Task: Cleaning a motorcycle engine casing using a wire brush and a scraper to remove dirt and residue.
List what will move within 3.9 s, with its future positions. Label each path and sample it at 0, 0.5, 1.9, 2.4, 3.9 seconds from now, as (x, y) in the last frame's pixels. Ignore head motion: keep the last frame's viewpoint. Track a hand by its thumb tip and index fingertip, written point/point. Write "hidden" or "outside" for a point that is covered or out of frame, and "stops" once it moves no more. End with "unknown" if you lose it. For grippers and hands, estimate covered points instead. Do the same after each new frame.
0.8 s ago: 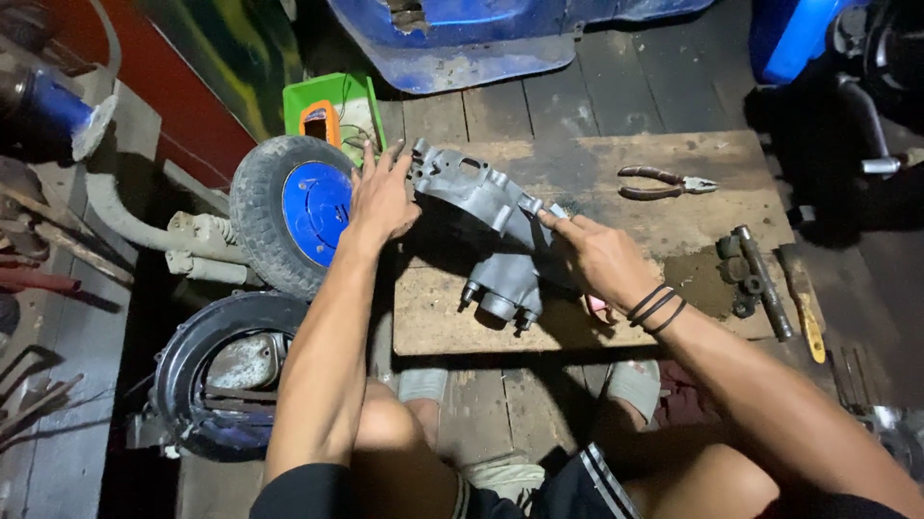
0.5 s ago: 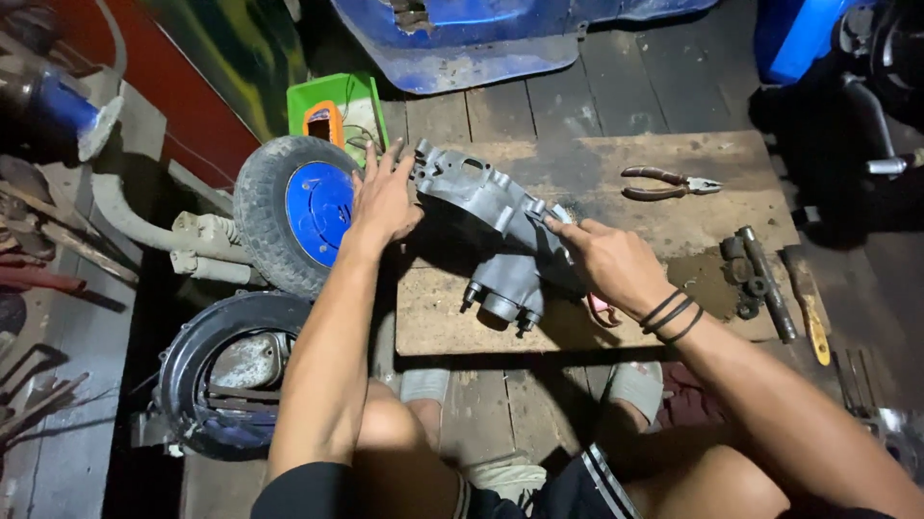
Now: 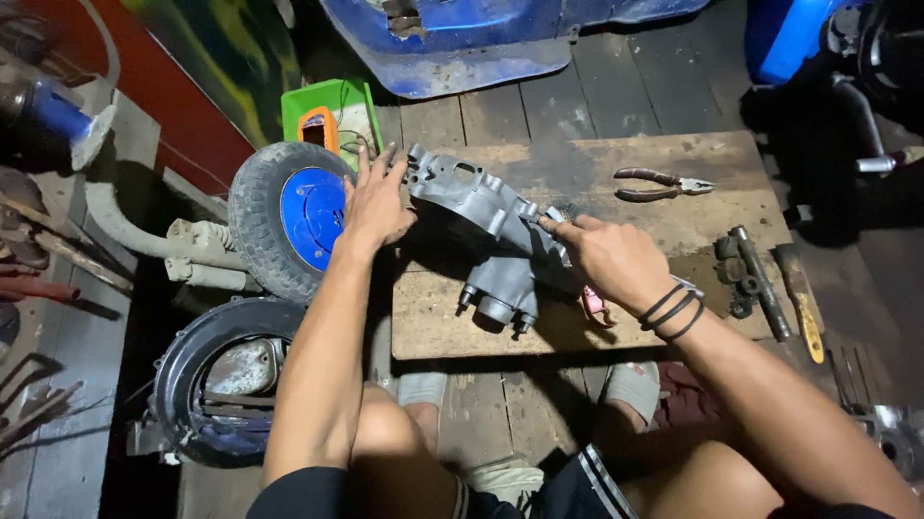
long flat metal scraper: (615, 251) (600, 247) (641, 234) (631, 232) (595, 248)
right hand: (580, 247)/(553, 230) (567, 237)/(549, 223) (587, 233)/(578, 235) (585, 228)/(568, 226) (566, 246)/(556, 229)

